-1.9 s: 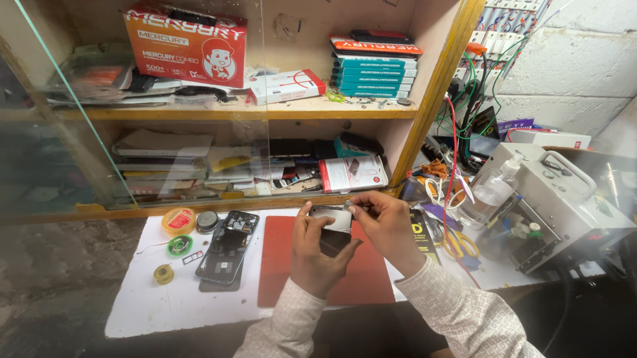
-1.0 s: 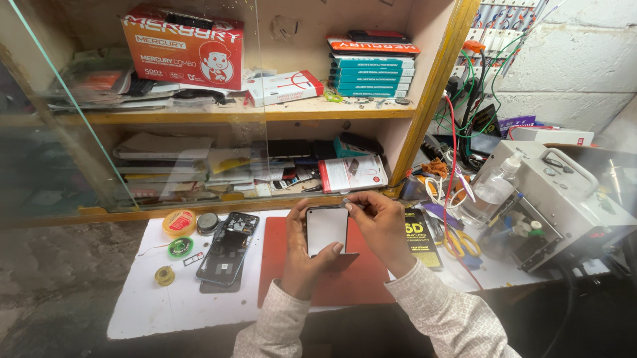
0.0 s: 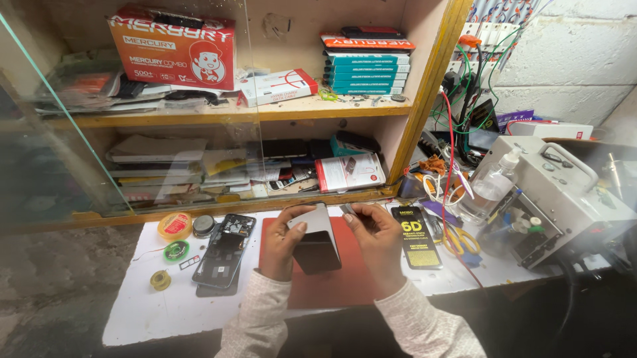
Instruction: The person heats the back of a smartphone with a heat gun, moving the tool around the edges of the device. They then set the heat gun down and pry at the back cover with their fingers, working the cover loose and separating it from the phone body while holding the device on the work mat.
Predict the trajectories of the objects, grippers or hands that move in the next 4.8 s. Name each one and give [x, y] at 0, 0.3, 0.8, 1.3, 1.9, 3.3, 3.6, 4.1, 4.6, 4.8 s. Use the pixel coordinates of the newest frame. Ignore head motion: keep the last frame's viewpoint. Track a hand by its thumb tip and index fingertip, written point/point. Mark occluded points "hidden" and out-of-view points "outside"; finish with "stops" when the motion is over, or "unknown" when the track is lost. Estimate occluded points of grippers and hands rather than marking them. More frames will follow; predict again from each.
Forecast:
smartphone with black screen and frame: [315, 240] [308, 241] [309, 242] [317, 241] [317, 235] [322, 239] [321, 239] [322, 240] [326, 244] [327, 249]
small thin metal blade: [346, 209] [322, 215] [320, 215] [328, 217] [329, 209] [333, 212] [331, 207] [331, 204] [340, 204] [341, 210]
left hand: [305, 225]/[311, 210] [295, 237]/[301, 212] [295, 229]/[307, 235] [297, 216]/[313, 227] [304, 223]/[316, 219] [309, 227]/[321, 225] [307, 224]/[318, 222] [309, 220]/[319, 210] [314, 217]/[325, 210] [316, 223]/[327, 213]
right hand: [349, 217]/[350, 210] [326, 221]/[328, 213] [325, 221]/[326, 215] [332, 224]/[332, 215] [333, 214]/[335, 206] [341, 218]/[337, 211] [340, 213]/[337, 200] [337, 206]/[335, 200] [345, 206]/[344, 200] [347, 212]/[345, 205]

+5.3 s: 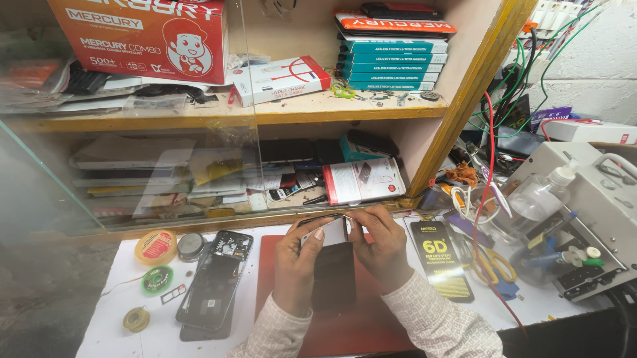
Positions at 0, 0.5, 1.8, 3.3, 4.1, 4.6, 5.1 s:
small thin metal blade: [346, 217] [339, 218] [349, 215] [342, 240] [345, 246] [341, 251] [336, 256]
left hand: [320, 233]/[331, 221] [317, 234]/[328, 222] [313, 238]/[329, 228] [336, 250]/[330, 233] [334, 241]/[342, 219] [353, 241]/[342, 224] [331, 240]/[320, 226]
right hand: [353, 223]/[351, 211] [349, 226]/[344, 210] [348, 219]/[346, 220] [344, 250]/[346, 252] [347, 254]/[353, 255] [348, 258]/[352, 257] [340, 263]/[338, 260]

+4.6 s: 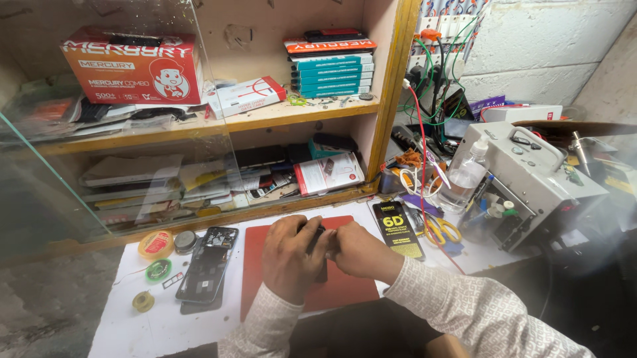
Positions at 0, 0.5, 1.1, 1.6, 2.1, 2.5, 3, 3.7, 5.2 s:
smartphone with black screen and frame: [318, 254] [309, 259] [307, 261] [307, 260] [304, 259] [299, 260] [301, 258] [293, 256] [315, 246]
small thin metal blade: [320, 245] [316, 249] [318, 260] [320, 260] [314, 264] [320, 271] [323, 270] [324, 280] [328, 236]
left hand: [327, 233]/[317, 219] [308, 234]/[298, 223] [303, 237]/[293, 225] [301, 236]/[291, 223] [293, 241]/[284, 224] [288, 240]/[276, 224] [294, 242]/[278, 221] [293, 249]/[271, 216] [333, 252]/[294, 231]
right hand: [330, 253]/[334, 252] [320, 255]/[318, 253] [323, 261]/[328, 266] [324, 265]/[329, 271] [318, 271]/[323, 272] [327, 274]/[326, 275] [321, 273]/[325, 273] [331, 284]/[332, 287] [331, 233]/[334, 229]

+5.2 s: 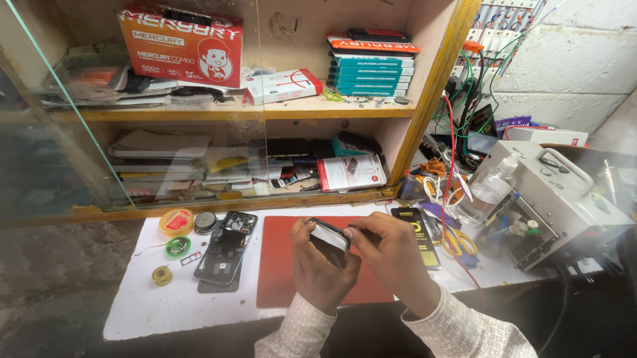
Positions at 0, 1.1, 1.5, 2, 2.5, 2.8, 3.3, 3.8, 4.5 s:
smartphone with black screen and frame: [329, 242] [334, 243] [334, 243] [335, 249] [338, 239] [302, 241] [303, 254] [319, 256] [317, 257]
small thin metal blade: [345, 233] [330, 226] [324, 222] [318, 225] [332, 215] [340, 223] [349, 246] [350, 250] [340, 253]
left hand: [346, 250]/[311, 224] [355, 248]/[313, 222] [358, 247]/[311, 219] [350, 250]/[309, 218] [353, 249]/[321, 214] [331, 252]/[328, 217] [338, 270]/[342, 239] [320, 270]/[292, 235] [312, 266]/[297, 242]
right hand: [349, 231]/[351, 227] [335, 231]/[335, 226] [331, 222]/[333, 218] [322, 232]/[318, 222] [338, 215]/[338, 210] [347, 226]/[344, 223] [356, 246]/[353, 241] [351, 251]/[351, 246] [348, 261]/[344, 255]

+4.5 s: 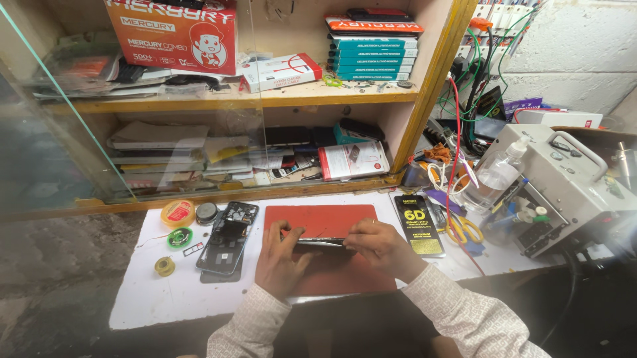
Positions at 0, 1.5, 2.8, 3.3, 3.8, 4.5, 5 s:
smartphone with black screen and frame: [320, 246] [309, 248] [310, 243] [321, 242] [328, 234] [310, 215] [261, 218]
small thin metal blade: [343, 242] [312, 245] [300, 234] [321, 232] [435, 212] [423, 226] [423, 226]
left hand: [316, 254]/[301, 231] [312, 259]/[302, 220] [317, 255]/[297, 230] [318, 262]/[303, 234] [304, 236]/[295, 228] [290, 226]/[304, 219] [246, 234]/[262, 227]
right hand: [352, 249]/[347, 243] [321, 253]/[316, 248] [312, 238]/[307, 233] [325, 235]/[323, 232] [420, 220]/[417, 215] [339, 253]/[338, 220] [317, 356]/[308, 316]

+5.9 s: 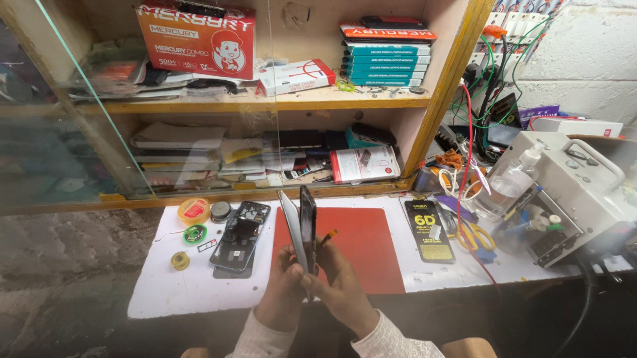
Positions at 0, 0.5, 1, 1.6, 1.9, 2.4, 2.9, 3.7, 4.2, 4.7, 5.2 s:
smartphone with black screen and frame: [302, 237] [312, 219] [313, 223] [316, 229] [316, 232] [319, 233] [325, 226] [318, 223] [320, 236] [324, 247] [325, 246]
left hand: [298, 267]/[301, 248] [312, 241]/[314, 222] [322, 242]/[317, 215] [311, 239]/[317, 216] [306, 243]/[316, 215] [293, 240]/[300, 218] [283, 228]/[295, 203] [305, 224]/[308, 204] [306, 219]/[301, 207] [323, 222]/[319, 207] [324, 223]/[321, 208]
right hand: [302, 281]/[306, 239] [310, 259]/[322, 217] [316, 255]/[333, 204] [323, 258]/[331, 218] [322, 259]/[327, 222] [334, 250]/[338, 208] [340, 241]/[356, 202] [340, 244]/[352, 198] [344, 268]/[362, 231] [333, 301]/[337, 278] [330, 299]/[337, 277]

